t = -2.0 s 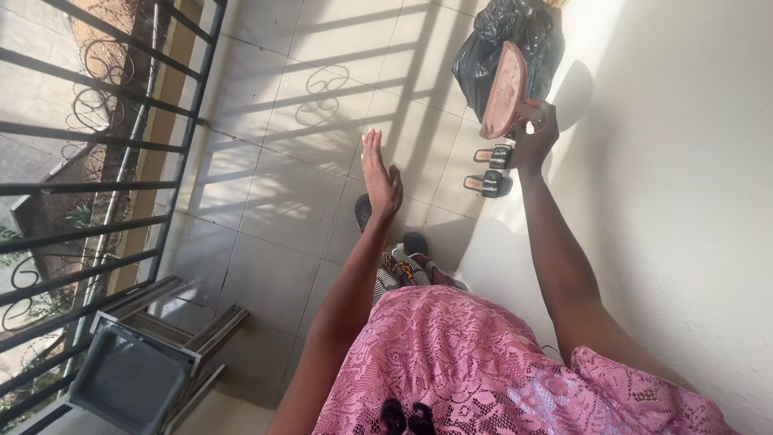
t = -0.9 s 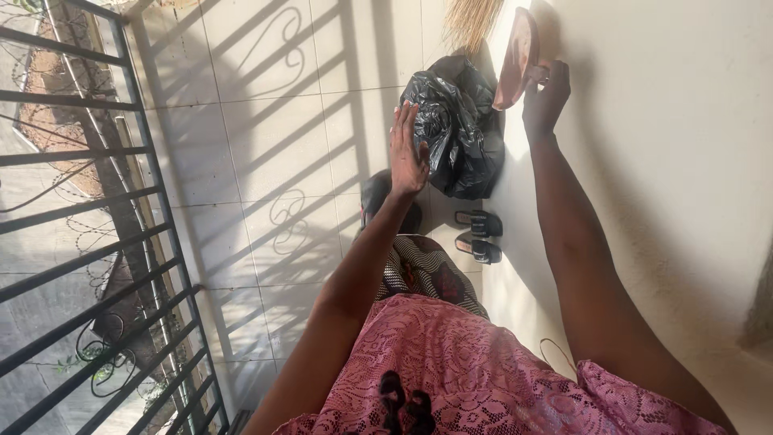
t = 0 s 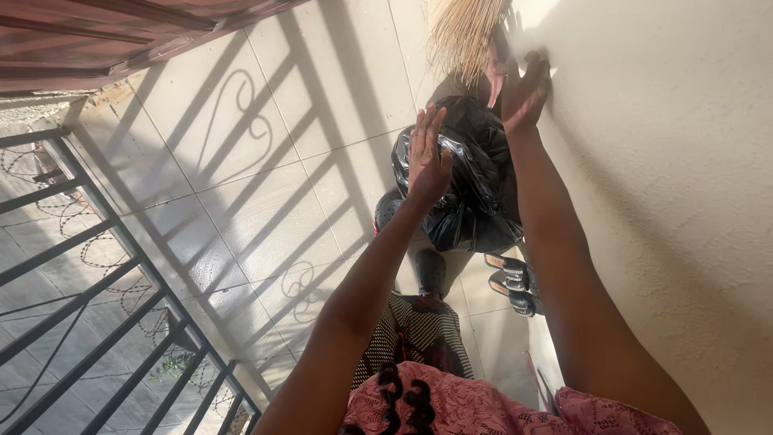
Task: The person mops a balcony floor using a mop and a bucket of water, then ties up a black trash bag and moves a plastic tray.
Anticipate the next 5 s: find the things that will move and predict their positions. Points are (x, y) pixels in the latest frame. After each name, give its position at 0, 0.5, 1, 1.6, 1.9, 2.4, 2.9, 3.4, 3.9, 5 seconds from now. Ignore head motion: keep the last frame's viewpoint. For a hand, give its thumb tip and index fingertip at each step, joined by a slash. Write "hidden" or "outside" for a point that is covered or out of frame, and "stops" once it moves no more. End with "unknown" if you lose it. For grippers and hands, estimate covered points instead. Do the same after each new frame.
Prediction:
left hand: (444, 154)/(443, 111) (451, 162)/(449, 117) (422, 286)/(391, 254) outside outside outside outside outside outside outside
right hand: (513, 61)/(519, 58) (506, 105)/(525, 83) (475, 238)/(491, 220) (365, 430)/(341, 433) outside outside outside outside outside outside

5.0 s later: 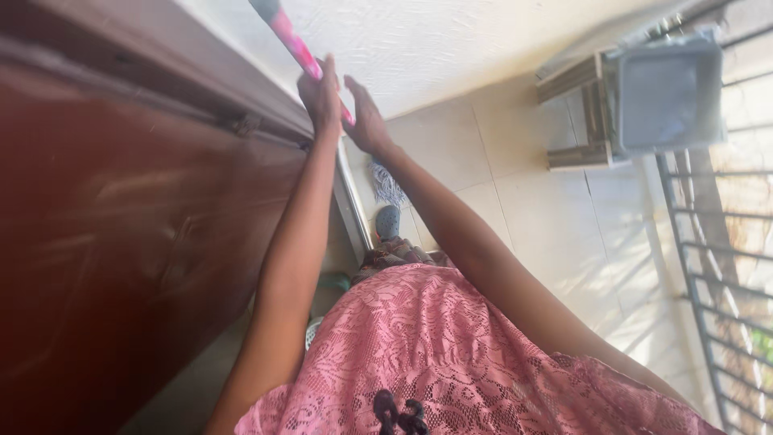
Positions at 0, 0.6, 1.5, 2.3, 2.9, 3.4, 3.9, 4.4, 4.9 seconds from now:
string mop with pink floral handle: (344, 112) (459, 118) (492, 150) (513, 164) (488, 139) (492, 227) (494, 155) (504, 202) (493, 125)
left hand: (330, 59)/(331, 79) (507, 100)/(500, 116) (565, 121)/(559, 125) (572, 155)/(554, 159) (576, 131)/(551, 140) (533, 198)/(524, 206) (554, 137)/(533, 149) (555, 178)/(536, 187) (570, 125)/(548, 131)
right hand: (342, 115)/(349, 78) (479, 111)/(486, 104) (530, 116)/(534, 125) (533, 135)/(542, 138) (518, 104)/(519, 113) (520, 203)/(522, 211) (518, 131)/(520, 142) (524, 179)/(525, 189) (509, 102)/(514, 107)

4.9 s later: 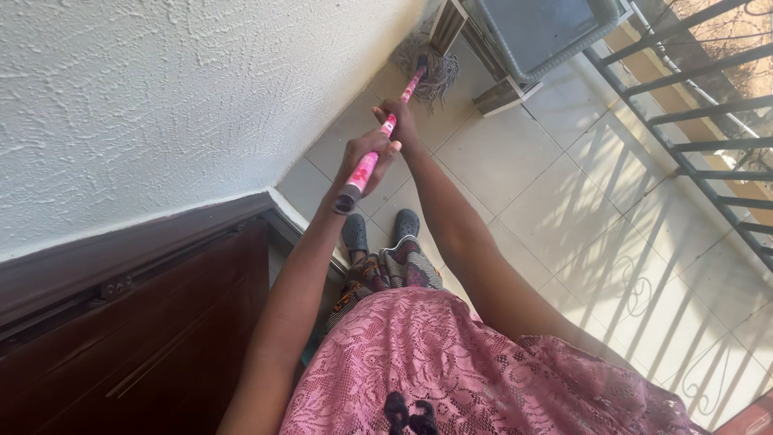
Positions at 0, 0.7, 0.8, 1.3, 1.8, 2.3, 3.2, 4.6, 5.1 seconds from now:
string mop with pink floral handle: (390, 123) (386, 139) (384, 141) (370, 140) (384, 56) (366, 47) (340, 82) stops
small rack with gray plastic tray: (534, 34) (534, 34) (534, 34) (534, 34) (534, 34) (534, 34) (534, 34) (604, 67) (607, 64)
left hand: (400, 144)/(387, 156) (382, 154)/(366, 169) (370, 154)/(356, 169) (345, 158)/(334, 173) outside (375, 11)/(348, 22) (458, 43)/(442, 16) (494, 105)/(500, 78) (396, 101)/(380, 92)
right hand: (374, 111)/(383, 113) (364, 128)/(370, 133) (362, 130)/(369, 136) (345, 128)/(352, 134) (367, 57)/(373, 51) (364, 49)/(383, 20) (505, 98)/(545, 93) (565, 142)/(609, 159) (461, 128)/(487, 113)

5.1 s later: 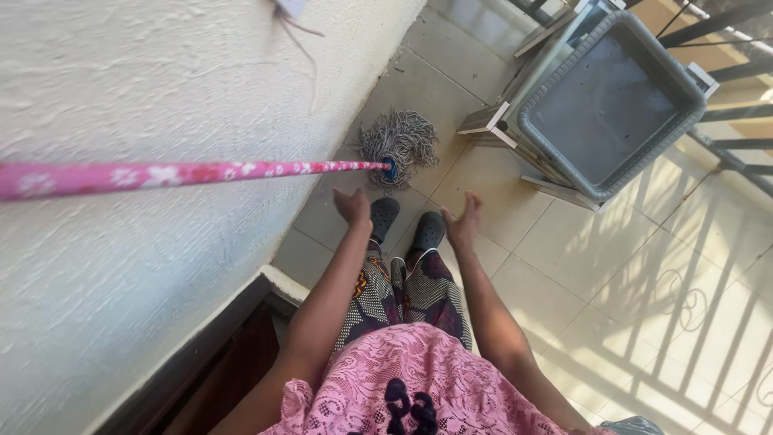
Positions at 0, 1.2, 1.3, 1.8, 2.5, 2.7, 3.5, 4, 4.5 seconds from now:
string mop with pink floral handle: (290, 169) (429, 29) outside outside (441, 8) (429, 5) (445, 41) (438, 14) (430, 49)
left hand: (360, 191)/(342, 182) outside outside outside outside outside outside outside outside/(458, 9)
right hand: (441, 207)/(468, 187) (402, 14)/(413, 11) outside outside outside outside (441, 29)/(446, 14) outside (425, 33)/(425, 22)

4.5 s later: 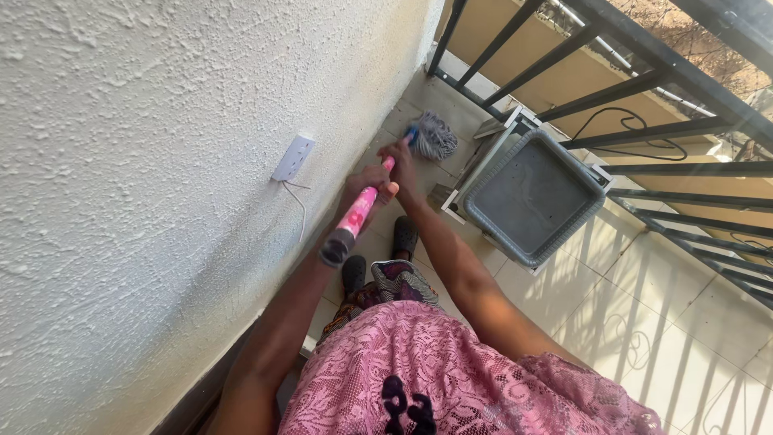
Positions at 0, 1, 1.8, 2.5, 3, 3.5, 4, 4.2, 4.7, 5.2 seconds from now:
string mop with pink floral handle: (388, 164) (369, 153) (399, 176) (289, 271) (213, 364) (220, 350) (330, 243) stops
left hand: (399, 187)/(385, 190) (348, 195)/(342, 209) (393, 205)/(377, 219) (241, 330)/(237, 346) outside (205, 388)/(221, 387) (337, 303)/(331, 291) (375, 274)/(373, 262) (441, 176)/(437, 174) (461, 148)/(467, 170)
right hand: (381, 162)/(381, 155) (368, 141)/(365, 138) (393, 175)/(395, 168) (255, 306)/(260, 305) (208, 395)/(195, 392) (209, 396)/(190, 390) (398, 296)/(407, 287) (486, 292)/(491, 294) (553, 274)/(549, 274) (548, 274)/(538, 271)

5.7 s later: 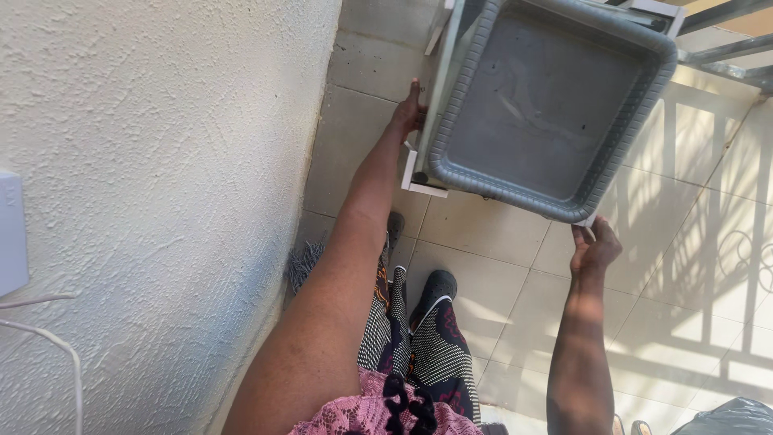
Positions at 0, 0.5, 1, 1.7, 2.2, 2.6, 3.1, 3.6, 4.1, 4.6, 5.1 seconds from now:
string mop with pink floral handle: (304, 263) (304, 263) (304, 263) (304, 263) (304, 263) (304, 263) outside (275, 400) (403, 331) (466, 303) (503, 270)
small rack with gray plastic tray: (546, 106) (440, 64) (410, 55) (414, 78) stops
left hand: (416, 75)/(436, 110) (294, 66)/(308, 85) (317, 167)/(314, 157) (318, 291)/(309, 269) outside outside outside outside outside outside outside
right hand: (606, 220)/(595, 215) (498, 190)/(504, 173) (468, 172)/(478, 159) (451, 281)/(456, 268) (379, 357)/(372, 345) outside outside outside (392, 433)/(401, 432) (482, 396)/(489, 398) (532, 337)/(540, 334)

